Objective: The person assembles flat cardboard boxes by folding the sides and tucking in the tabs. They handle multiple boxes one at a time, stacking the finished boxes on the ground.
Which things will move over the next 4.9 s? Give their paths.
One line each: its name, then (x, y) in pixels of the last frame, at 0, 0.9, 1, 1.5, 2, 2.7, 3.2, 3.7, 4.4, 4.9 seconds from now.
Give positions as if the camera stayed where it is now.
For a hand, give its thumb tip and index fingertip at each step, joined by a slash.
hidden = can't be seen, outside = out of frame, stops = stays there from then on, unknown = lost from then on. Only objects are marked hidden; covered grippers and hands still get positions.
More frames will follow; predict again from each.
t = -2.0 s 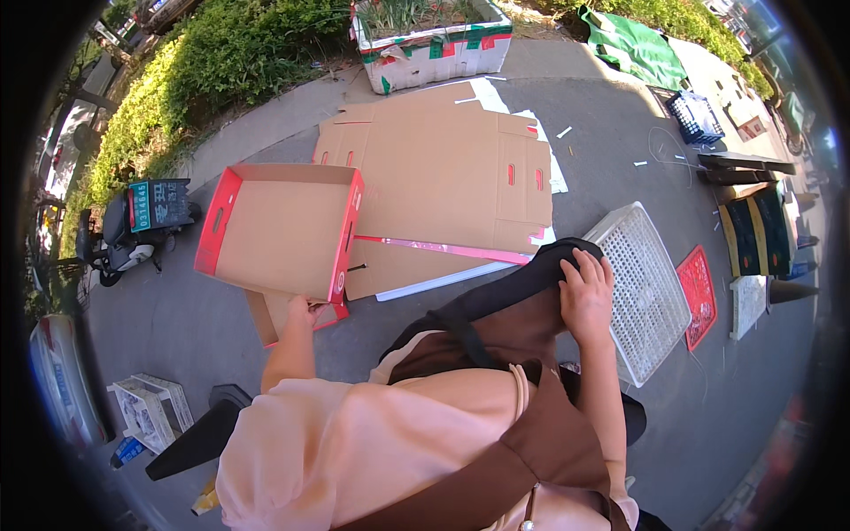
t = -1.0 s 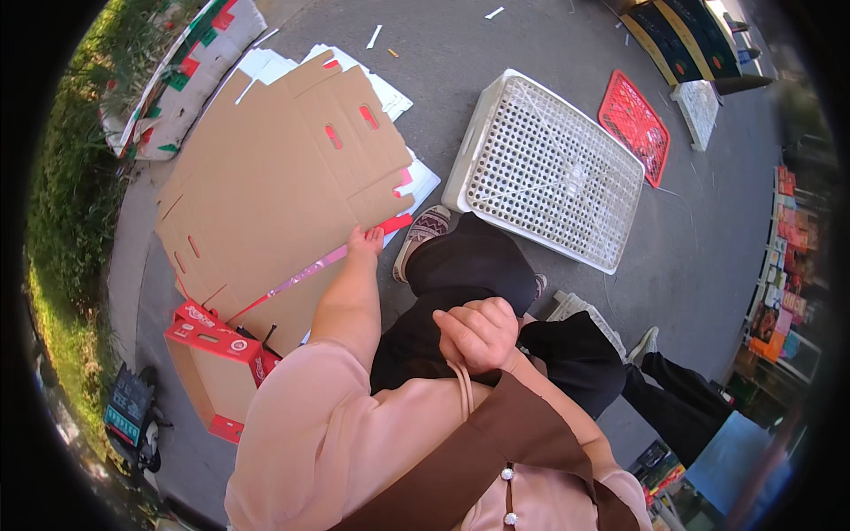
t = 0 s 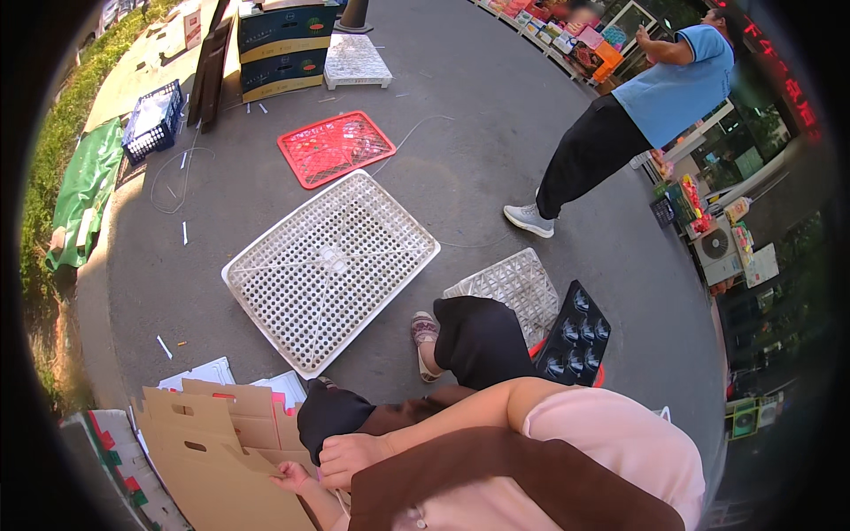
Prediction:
red and brown foldable cardboard box: (212, 475) (161, 238) (218, 242) (405, 330) (345, 274) (331, 269) (343, 273) (334, 275) (323, 253) (326, 254)
left hand: (266, 476)/(265, 467) (227, 504)/(233, 482) (230, 505)/(233, 477) (280, 447)/(276, 418) (242, 366)/(249, 369) (287, 372)/(271, 371) (331, 383)/(323, 363) (337, 361)/(325, 362) (373, 337)/(361, 330) (376, 330)/(372, 329)
right hand: (337, 485)/(333, 478) (420, 301)/(407, 298) (500, 224)/(462, 235) (493, 263)/(474, 258) (440, 262)/(438, 261) (419, 296)/(422, 291) (434, 310)/(417, 279) (413, 319)/(417, 307) (406, 315)/(411, 307) (426, 334)/(438, 321)

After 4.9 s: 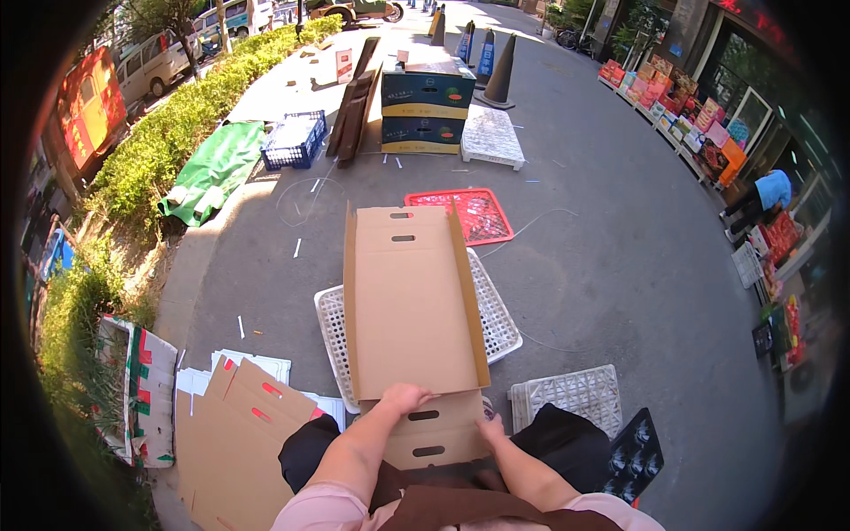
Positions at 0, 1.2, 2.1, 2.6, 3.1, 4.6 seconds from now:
red and brown foldable cardboard box: (413, 316) (392, 324) (381, 330) (395, 322) stops
left hand: (431, 398)/(429, 395) (394, 403)/(388, 386) (349, 432)/(345, 417) (361, 425)/(356, 414) (350, 404)/(336, 394) (375, 432)/(376, 421)
right hand: (479, 418)/(496, 411) (471, 407)/(466, 401) (470, 401)/(470, 394) (471, 400)/(470, 394) (465, 381)/(477, 389) (447, 412)/(433, 409)

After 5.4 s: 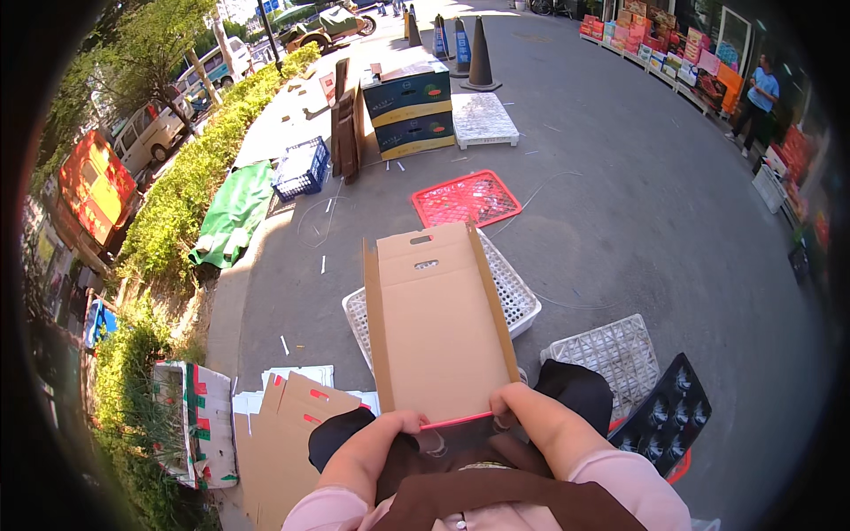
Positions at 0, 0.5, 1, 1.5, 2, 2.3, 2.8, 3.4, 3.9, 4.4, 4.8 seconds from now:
red and brown foldable cardboard box: (438, 329) (446, 327) (447, 328) (407, 294) (297, 297) (328, 235) (418, 279) (448, 309) (440, 324) (442, 325) (436, 312)
left hand: (420, 434)/(431, 429) (435, 435)/(440, 422) (435, 434)/(442, 427) (420, 411)/(399, 385) (411, 355)/(381, 349) (300, 356)/(288, 346) (312, 321)/(311, 306) (375, 369)/(376, 359) (381, 384)/(379, 361) (397, 409)/(400, 404) (428, 387)/(425, 376)
right hand: (511, 414)/(507, 419) (503, 420)/(492, 420) (506, 421)/(494, 421) (449, 369)/(441, 355) (261, 380)/(263, 329) (275, 417)/(256, 340) (526, 352)/(543, 323) (503, 318)/(507, 320) (510, 358)/(507, 355) (507, 365)/(510, 361) (489, 362)/(491, 363)

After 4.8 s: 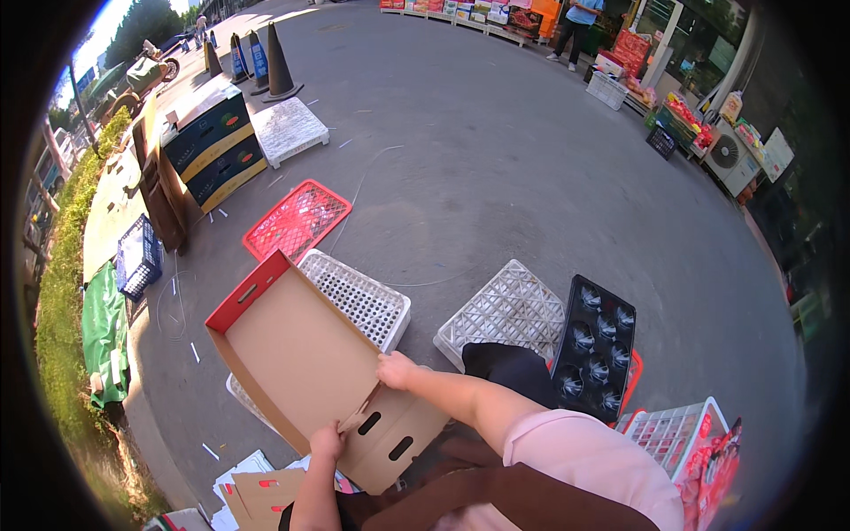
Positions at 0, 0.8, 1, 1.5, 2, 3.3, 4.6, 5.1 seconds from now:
left hand: (346, 433)/(337, 423) (369, 405)/(368, 399) (357, 408)/(356, 404) (351, 407)/(352, 402) (361, 418)/(363, 413) (299, 452)/(286, 443) (293, 439)/(280, 441) (323, 437)/(304, 422)
right hand: (385, 380)/(387, 379) (417, 395)/(424, 381) (416, 395)/(418, 394) (412, 405)/(401, 400) (414, 396)/(384, 376) (396, 390)/(390, 388) (361, 368)/(373, 356) (383, 400)/(365, 379)

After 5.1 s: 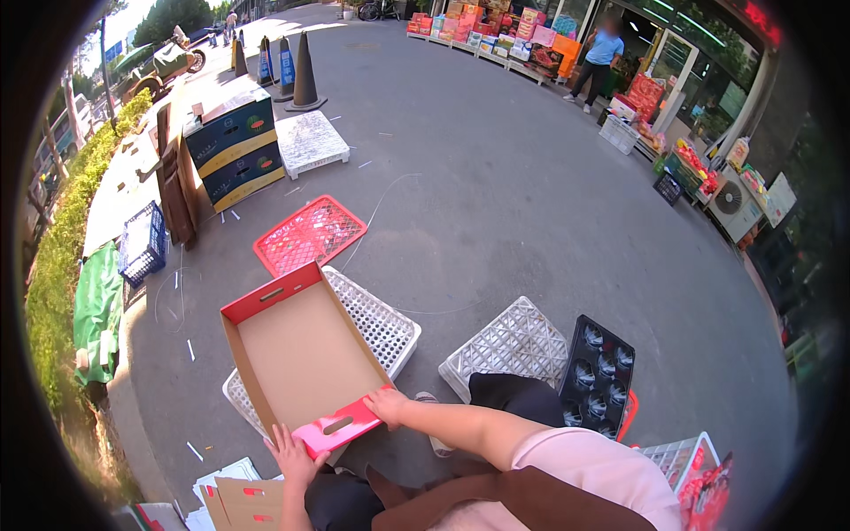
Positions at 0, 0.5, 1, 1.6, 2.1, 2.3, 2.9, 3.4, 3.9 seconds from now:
red and brown foldable cardboard box: (308, 361) (315, 373) (306, 383) (299, 404) (298, 400) (297, 398) (300, 400) (302, 403) (284, 401)
left hand: (321, 453)/(303, 436) (331, 460)/(338, 454) (334, 485)/(333, 469) (337, 499)/(337, 488) (342, 497)/(341, 485) (345, 496)/(345, 483) (345, 496)/(345, 482) (308, 490)/(273, 493) (301, 470)/(305, 467)
right hand: (387, 421)/(369, 399) (401, 427)/(393, 431) (394, 446)/(385, 450) (397, 444)/(390, 453) (389, 446)/(384, 451) (390, 446)/(384, 450) (394, 447)/(387, 447) (487, 376)/(484, 360) (479, 390)/(478, 378)

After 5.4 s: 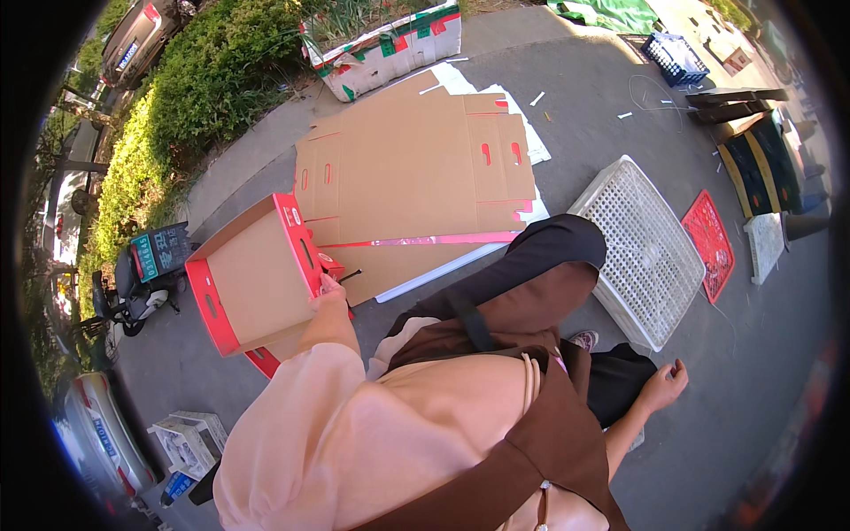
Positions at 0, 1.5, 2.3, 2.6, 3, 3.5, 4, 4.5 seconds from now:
red and brown foldable cardboard box: (255, 276) (292, 261) hidden hidden hidden hidden hidden hidden
flat die-cut cardboard box blank: (405, 173) (423, 164) (524, 69) (705, 120) (680, 245) (634, 272) (635, 248) (641, 254)
left hand: (304, 296)/(313, 283) (458, 214)/(469, 217) (540, 114)/(550, 115) (597, 177)/(616, 189) (584, 152)/(599, 155) (581, 187)/(581, 188) (583, 221)/(581, 201) (565, 239)/(574, 232)
right hand: (672, 367)/(679, 361) (664, 409)/(670, 401) (660, 388)/(666, 387) (686, 377)/(684, 368) (734, 395)/(724, 365) (652, 367)/(652, 363) (621, 331)/(626, 336) (607, 348)/(612, 336)

